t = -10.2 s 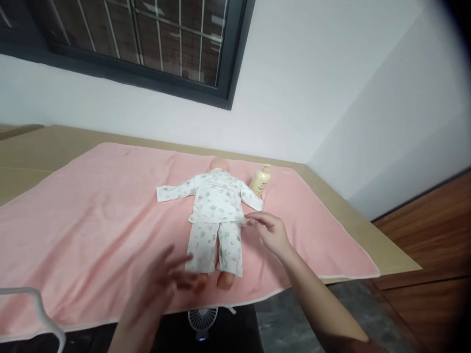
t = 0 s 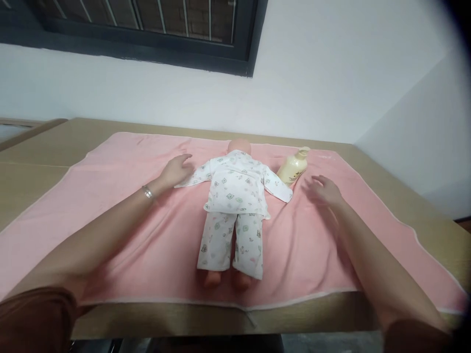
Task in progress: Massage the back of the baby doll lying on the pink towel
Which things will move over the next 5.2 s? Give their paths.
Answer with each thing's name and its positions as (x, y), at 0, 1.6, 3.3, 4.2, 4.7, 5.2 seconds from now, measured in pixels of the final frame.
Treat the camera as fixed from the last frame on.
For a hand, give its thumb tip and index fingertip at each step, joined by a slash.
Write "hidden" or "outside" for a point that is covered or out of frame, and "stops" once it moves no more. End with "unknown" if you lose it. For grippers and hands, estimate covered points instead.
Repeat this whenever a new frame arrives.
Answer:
left hand: (193, 166)/(192, 157) (246, 216)/(240, 224) (215, 150)/(242, 152) (221, 144)/(231, 147) (222, 147)/(232, 148) (230, 158)/(236, 157)
right hand: (310, 187)/(311, 185) (320, 191)/(311, 191) (210, 201)/(212, 158) (227, 169)/(233, 158) (234, 166)/(240, 156) (234, 166)/(232, 156)

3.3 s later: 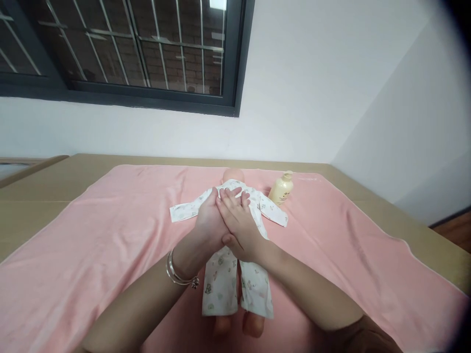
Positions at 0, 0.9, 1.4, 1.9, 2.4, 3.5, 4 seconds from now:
left hand: (218, 187)/(241, 186) (219, 177)/(228, 179) (221, 180)/(229, 180) (229, 190)/(234, 187) (228, 191)/(233, 188) (230, 190)/(231, 193) (230, 190)/(229, 194)
right hand: (218, 239)/(217, 197) (226, 200)/(231, 188) (233, 196)/(237, 185) (232, 196)/(229, 186) (237, 195)/(240, 187) (240, 189)/(240, 193) (235, 188)/(239, 191)

